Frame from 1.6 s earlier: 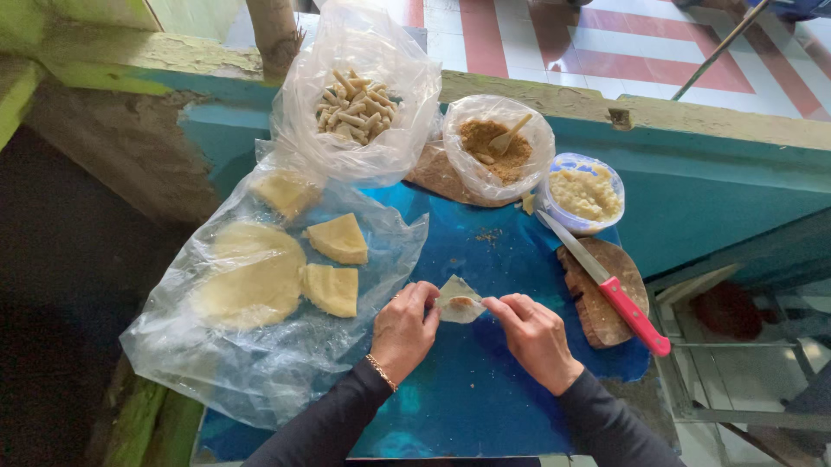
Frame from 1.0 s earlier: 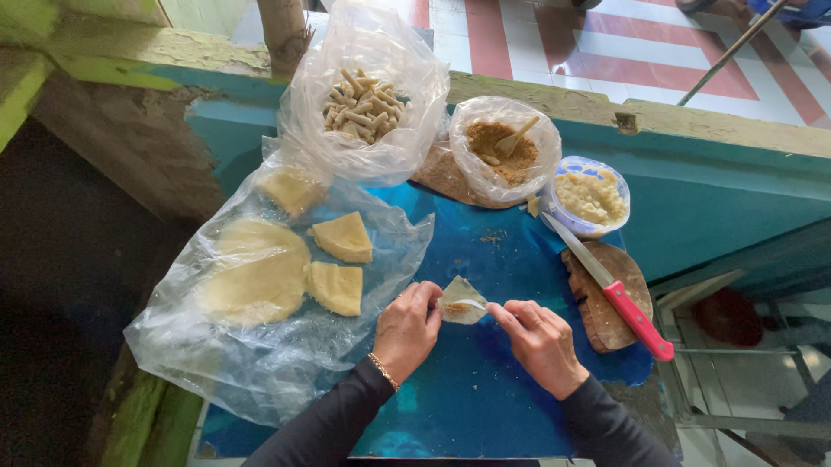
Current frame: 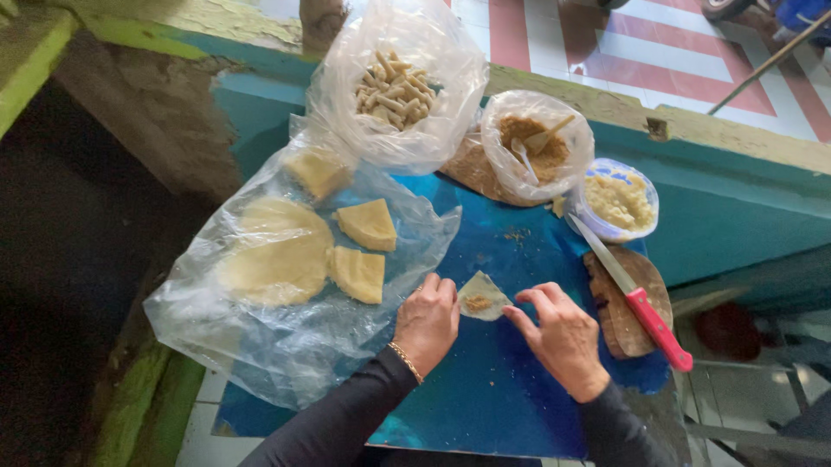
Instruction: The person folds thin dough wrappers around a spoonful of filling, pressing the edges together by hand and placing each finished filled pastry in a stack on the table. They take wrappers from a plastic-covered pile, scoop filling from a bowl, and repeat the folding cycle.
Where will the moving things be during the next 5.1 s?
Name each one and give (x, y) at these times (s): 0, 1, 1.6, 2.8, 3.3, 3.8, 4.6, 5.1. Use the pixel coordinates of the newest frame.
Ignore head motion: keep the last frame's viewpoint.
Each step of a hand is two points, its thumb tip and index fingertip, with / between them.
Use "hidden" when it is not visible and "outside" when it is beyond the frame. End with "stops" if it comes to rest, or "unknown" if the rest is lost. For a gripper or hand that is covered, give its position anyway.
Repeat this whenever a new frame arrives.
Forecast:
thin dough wrapper: (482, 298) (478, 296) (481, 297) (477, 286) (473, 280) (472, 280) (475, 283) (470, 278)
left hand: (458, 301)/(450, 298) (466, 317)/(467, 307) (467, 313)/(468, 303) (470, 311)/(465, 303) (464, 285)/(461, 285) (466, 295)/(462, 294) (460, 283)/(463, 282) (461, 278)/(463, 277)
right hand: (505, 309)/(520, 303) (488, 316)/(490, 292) (494, 310)/(503, 302) (483, 313)/(481, 302) (476, 295)/(480, 289) (474, 292)/(475, 286) (474, 296)/(479, 280) (485, 296)/(474, 274)

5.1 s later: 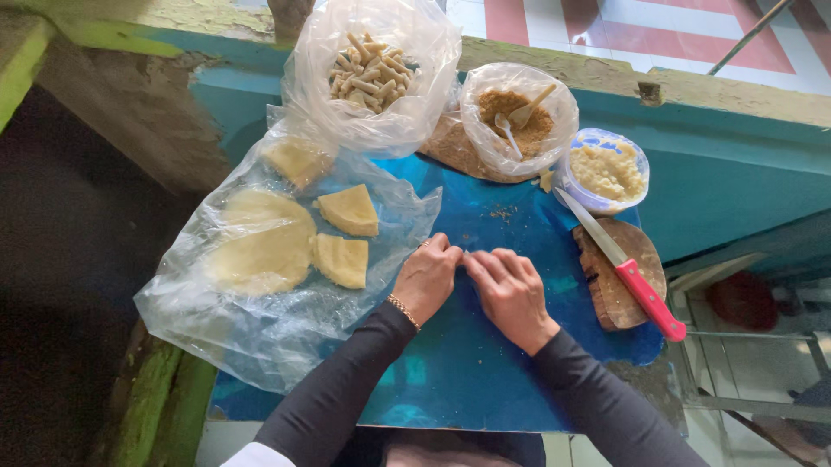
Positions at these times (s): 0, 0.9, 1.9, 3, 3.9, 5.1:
thick wedge stack of dough wrappers: (341, 261) (341, 261) (359, 240) (396, 266) (348, 202) (348, 202)
thin dough wrapper: hidden hidden hidden (489, 250) (468, 295) (469, 304)
left hand: (454, 260)/(457, 259) (356, 319)/(366, 296) (369, 248)/(373, 230) (386, 264)/(386, 252) (439, 322)/(451, 307) (452, 340)/(451, 322)
right hand: (477, 277)/(464, 255) (430, 67)/(412, 51) (386, 248)/(383, 236) (517, 239)/(504, 240) (489, 331)/(484, 314) (632, 219)/(624, 210)

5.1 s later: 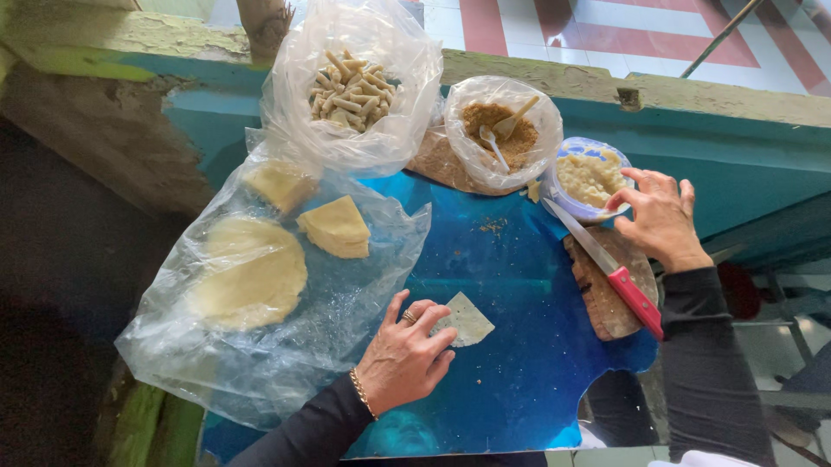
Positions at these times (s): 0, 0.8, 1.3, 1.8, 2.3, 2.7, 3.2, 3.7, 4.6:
small white plastic spoon: (492, 144) (492, 144) (492, 144) (492, 144) (492, 144) (488, 138) (499, 139) (515, 146) (524, 147)
left hand: (449, 358)/(448, 339) (445, 350)/(451, 324) (444, 350)/(449, 326) (443, 350)/(449, 323) (444, 352)/(449, 328) (446, 354)/(451, 329) (442, 342)/(444, 327) (436, 331)/(437, 320) (437, 335)/(440, 325)
right hand: (619, 222)/(611, 213) (491, 319)/(455, 296) (496, 315)/(457, 298) (603, 219)/(589, 198) (509, 142)/(511, 139) (494, 141)/(502, 140) (512, 131)/(511, 132) (535, 146)/(526, 146) (540, 145)/(539, 143)

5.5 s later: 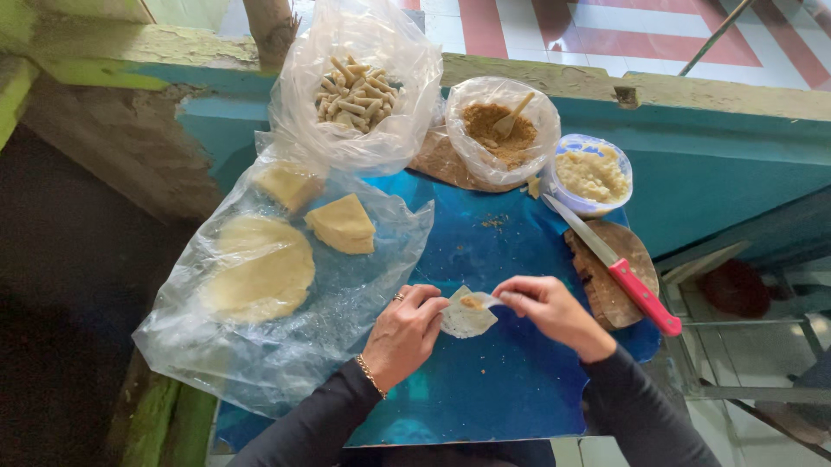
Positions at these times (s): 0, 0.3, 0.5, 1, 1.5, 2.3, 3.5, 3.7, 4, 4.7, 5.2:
small white plastic spoon: (486, 300) (471, 311) (470, 314) (471, 318) (514, 131) (513, 148) stops
thin dough wrapper: (466, 314) (463, 315) (462, 315) (462, 315) (465, 313) (464, 313) (464, 302) (464, 301) (463, 300) (467, 303) (465, 291)
left hand: (439, 318)/(444, 303) (436, 318)/(442, 304) (438, 321)/(441, 306) (432, 318)/(429, 317) (438, 319)/(430, 316) (451, 335)/(458, 312) (458, 312)/(453, 311) (457, 307)/(453, 304) (461, 311)/(455, 312) (465, 302)/(461, 297) (459, 294)/(461, 280)
right hand: (502, 297)/(494, 297) (497, 318)/(487, 308) (499, 324)/(487, 311) (499, 329)/(486, 314) (521, 133)/(525, 121) (483, 322)/(486, 311) (469, 317)/(470, 308) (471, 323)/(470, 314) (471, 310)/(473, 304) (474, 310)/(475, 301) (477, 305)/(470, 295)

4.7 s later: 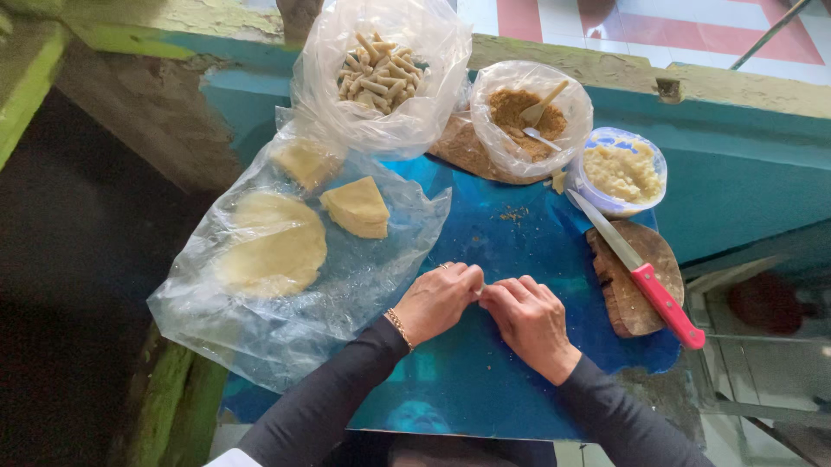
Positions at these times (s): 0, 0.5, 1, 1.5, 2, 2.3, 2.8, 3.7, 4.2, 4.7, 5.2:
thin dough wrapper: (478, 294) (477, 282) (481, 268) (425, 46) hidden hidden hidden hidden hidden hidden hidden
thin wedge stack of dough wrappers: hidden hidden hidden hidden hidden hidden hidden (363, 188) (370, 181) (442, 206) (452, 271)
left hand: (476, 293)/(473, 288) (471, 285)/(474, 271) (464, 257)/(468, 248) (359, 202)/(355, 190) (354, 202)/(349, 190) (360, 201)/(347, 196) (361, 195)/(358, 188) (351, 198)/(339, 181) (372, 195)/(356, 199) (427, 223)/(448, 221) (446, 283)/(457, 277)
right hand: (485, 302)/(487, 293) (488, 297)/(482, 287) (487, 283)/(486, 262) (457, 55)/(439, 38) (380, 194)/(382, 186) (386, 189)/(387, 186) (375, 198)/(376, 187) (375, 182)/(376, 177) (382, 179)/(382, 179) (455, 227)/(459, 220) (464, 281)/(461, 274)

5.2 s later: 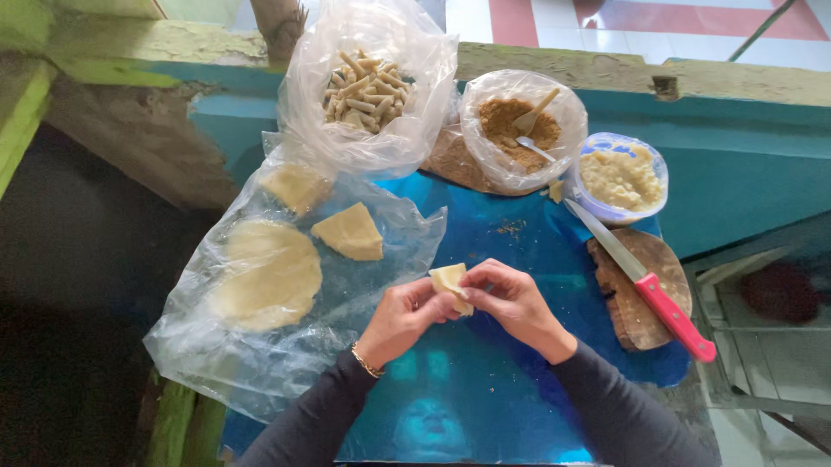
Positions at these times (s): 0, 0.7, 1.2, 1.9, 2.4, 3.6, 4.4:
thin wedge stack of dough wrappers: (452, 285) (459, 286) (460, 299) (449, 272) (427, 260) (471, 308) (466, 317)
thin dough wrapper: hidden hidden hidden (496, 262) (485, 285) (482, 279) (482, 279)
left hand: (446, 299)/(458, 291) (449, 301)/(467, 295) (452, 303)/(465, 300) (431, 280)/(443, 271) (424, 272)/(434, 258) (460, 311)/(469, 305) (459, 315)/(454, 316)
right hand: (465, 295)/(461, 288) (467, 293)/(469, 284) (470, 295)/(466, 288) (528, 243)/(514, 240) (480, 318)/(472, 293) (484, 297)/(473, 294) (488, 297)/(473, 307)

